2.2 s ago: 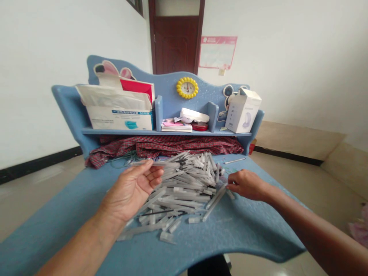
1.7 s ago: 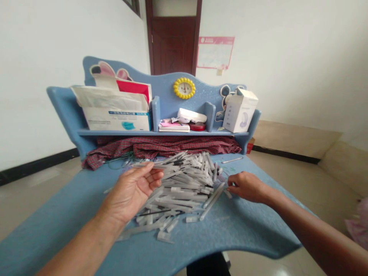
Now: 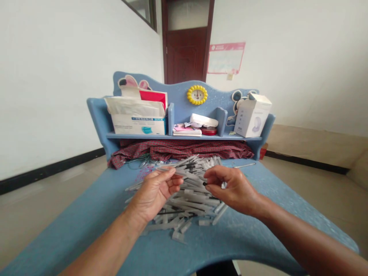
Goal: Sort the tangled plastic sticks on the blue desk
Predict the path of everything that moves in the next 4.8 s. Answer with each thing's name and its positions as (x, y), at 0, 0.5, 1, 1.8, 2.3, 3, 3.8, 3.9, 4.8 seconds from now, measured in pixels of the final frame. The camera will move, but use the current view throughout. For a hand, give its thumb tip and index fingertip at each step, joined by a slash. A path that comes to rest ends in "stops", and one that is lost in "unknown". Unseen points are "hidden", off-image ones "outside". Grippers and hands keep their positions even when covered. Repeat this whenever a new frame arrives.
translucent pen barrel: (175, 173) (175, 177) (179, 180) (179, 176) (180, 176) (179, 174) stops
small black pen end plug: (205, 184) (201, 184) (203, 192) (202, 181) (204, 185) hidden hidden hidden (202, 178)
left hand: (177, 172)/(177, 171) (178, 175)/(177, 173) (183, 178)/(179, 176) (177, 174)/(177, 172) (179, 175)/(178, 173) (177, 174)/(175, 171) (176, 173)/(174, 170) (176, 172)/(174, 170) (182, 175)/(179, 173)
right hand: (211, 188)/(205, 183) (207, 187)/(200, 179) (206, 196)/(199, 186) (205, 185)/(201, 183) (202, 186)/(203, 183) (198, 177)/(200, 183) (195, 176)/(198, 180) (196, 175)/(197, 185) (201, 175)/(201, 188)

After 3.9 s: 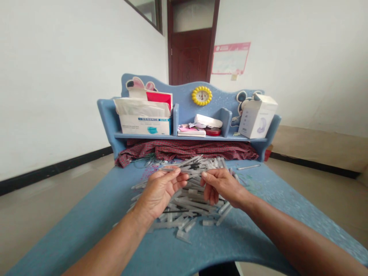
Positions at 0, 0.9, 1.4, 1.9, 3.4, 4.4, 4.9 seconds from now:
translucent pen barrel: (183, 172) (186, 173) (190, 173) (187, 189) (197, 203) (208, 199) (247, 165)
small black pen end plug: hidden (206, 178) (207, 187) (180, 217) hidden (198, 225) hidden
translucent pen cap: hidden hidden hidden hidden (213, 185) (215, 171) (244, 167)
left hand: (181, 172)/(179, 170) (187, 175)/(184, 172) (188, 174)/(187, 171) (192, 177)/(193, 180) (206, 198)/(202, 213) (210, 193)/(211, 195) (209, 197)/(207, 196)
right hand: (201, 175)/(201, 184) (205, 175)/(206, 188) (208, 181)/(208, 200) (235, 174)/(239, 176) (212, 190)/(213, 190) (211, 175)/(216, 184) (254, 167)/(251, 169)

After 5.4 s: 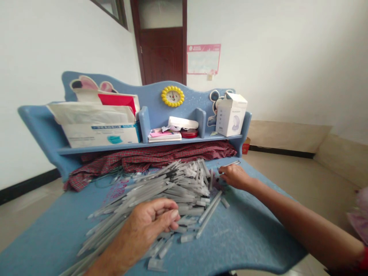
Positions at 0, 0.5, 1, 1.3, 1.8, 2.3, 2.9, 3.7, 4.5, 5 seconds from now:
translucent pen barrel: hidden hidden (208, 185) (188, 205) (144, 196) (125, 188) (123, 186) (130, 187) (141, 184) (143, 187)
thin pen ink refill: hidden hidden hidden hidden (179, 176) (184, 181) (183, 186) (167, 187) hidden hidden
left hand: (179, 212)/(179, 211) (179, 213)/(179, 213) (179, 211)/(180, 213) (180, 207)/(182, 219) (140, 185)/(141, 189) (126, 184)/(125, 186) (120, 185)/(119, 188) (130, 185)/(129, 187) (138, 186)/(139, 184) (141, 187)/(142, 185)
right hand: (224, 175)/(222, 175) (218, 182)/(216, 185) (215, 181)/(216, 183) (204, 205)/(199, 205) (187, 178)/(188, 177) (194, 178)/(196, 183) (199, 185)/(201, 191) (186, 191)/(188, 197) (213, 177)/(212, 179) (218, 182)/(217, 185)

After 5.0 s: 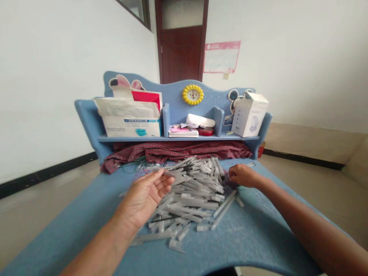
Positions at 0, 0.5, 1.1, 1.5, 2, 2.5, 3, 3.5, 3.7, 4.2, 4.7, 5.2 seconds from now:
translucent pen barrel: (166, 173) (170, 176) (171, 180) (172, 178) (172, 179) (173, 179) (173, 178) (175, 177) (177, 177) (178, 178) (169, 178) (162, 183)
small black pen end plug: hidden (193, 187) (192, 187) (194, 186) (195, 187) hidden hidden hidden hidden (199, 191) (186, 197) (169, 205)
left hand: (165, 173)/(166, 171) (169, 175)/(170, 175) (169, 177)/(170, 178) (170, 177)/(171, 177) (171, 177)/(171, 177) (171, 176)/(172, 177) (172, 177)/(173, 177) (173, 176)/(175, 176) (174, 176)/(176, 175) (175, 176)/(178, 176) (169, 172)/(172, 172) (163, 171)/(165, 175)
right hand: (232, 179)/(231, 182) (194, 191)/(195, 192) (195, 190)/(194, 195) (194, 189)/(195, 192) (192, 190)/(196, 187) (194, 188)/(196, 196) (194, 191)/(196, 190) (194, 189)/(198, 189) (195, 185)/(199, 194) (200, 188)/(198, 204) (202, 177)/(202, 189) (210, 171)/(210, 175)

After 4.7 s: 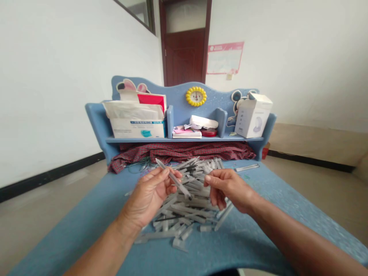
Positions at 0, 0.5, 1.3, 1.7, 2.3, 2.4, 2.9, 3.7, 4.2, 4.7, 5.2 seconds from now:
translucent pen barrel: (173, 178) (163, 184) (179, 197) (183, 200) (179, 191) (179, 192) (178, 226) (180, 226) (196, 224) (202, 215) (226, 192)
small black pen end plug: (189, 197) (172, 204) (179, 227) (189, 227) (197, 201) (197, 201) (167, 262) (156, 252) (178, 240) (199, 229) (217, 218)
translucent pen cap: hidden (242, 205) (245, 202) (231, 191) (200, 209) (200, 209) (209, 184) (206, 199) (219, 214) (217, 204) (234, 166)
left hand: (172, 172)/(175, 173) (167, 171)/(169, 175) (185, 184)/(184, 191) (187, 186)/(187, 194) (179, 181)/(181, 183) (179, 180)/(182, 183) (197, 208)/(200, 215) (199, 214)/(201, 228) (205, 223)/(203, 241) (206, 216)/(205, 231) (209, 214)/(209, 210)
right hand: (204, 177)/(205, 189) (213, 172)/(213, 176) (246, 204)/(247, 205) (229, 198)/(232, 195) (205, 214)/(202, 212) (205, 215)/(202, 211) (210, 186)/(212, 184) (215, 200)/(210, 201) (222, 218)/(221, 218) (216, 211)/(215, 203) (230, 175)/(234, 184)

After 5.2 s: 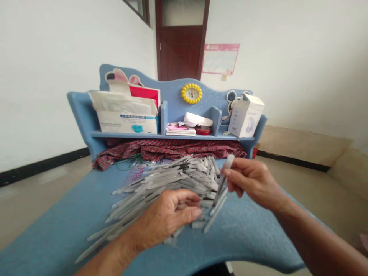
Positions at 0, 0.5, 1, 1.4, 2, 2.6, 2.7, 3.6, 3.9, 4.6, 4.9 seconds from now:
translucent pen barrel: (220, 188) (239, 166) stops
translucent pen cap: (228, 163) (246, 165) stops
translucent pen barrel: (219, 201) (219, 201) (219, 201) (219, 201) (222, 200) (199, 187) (190, 193) (152, 170) (150, 169) (160, 173) (171, 178)
thin pen ink refill: hidden hidden hidden hidden hidden hidden hidden (192, 173) (199, 176) (188, 179) (184, 185)
left hand: (202, 211)/(202, 207) (196, 198)/(194, 200) (191, 193)/(191, 196) (191, 195)/(190, 198) (193, 196)/(191, 198) (196, 200)/(197, 193) (194, 198)/(196, 192) (155, 167)/(154, 171) (152, 167)/(153, 172) (161, 169)/(162, 173) (169, 174)/(173, 177)
right hand: (223, 172)/(227, 182) (244, 172)/(240, 174) (233, 178)/(232, 179) (231, 190)/(229, 192) (236, 190)/(237, 193) (219, 205)/(218, 206) (212, 211)/(211, 213) (202, 175)/(202, 180) (219, 176)/(219, 183) (206, 183)/(206, 187) (190, 190)/(197, 192)

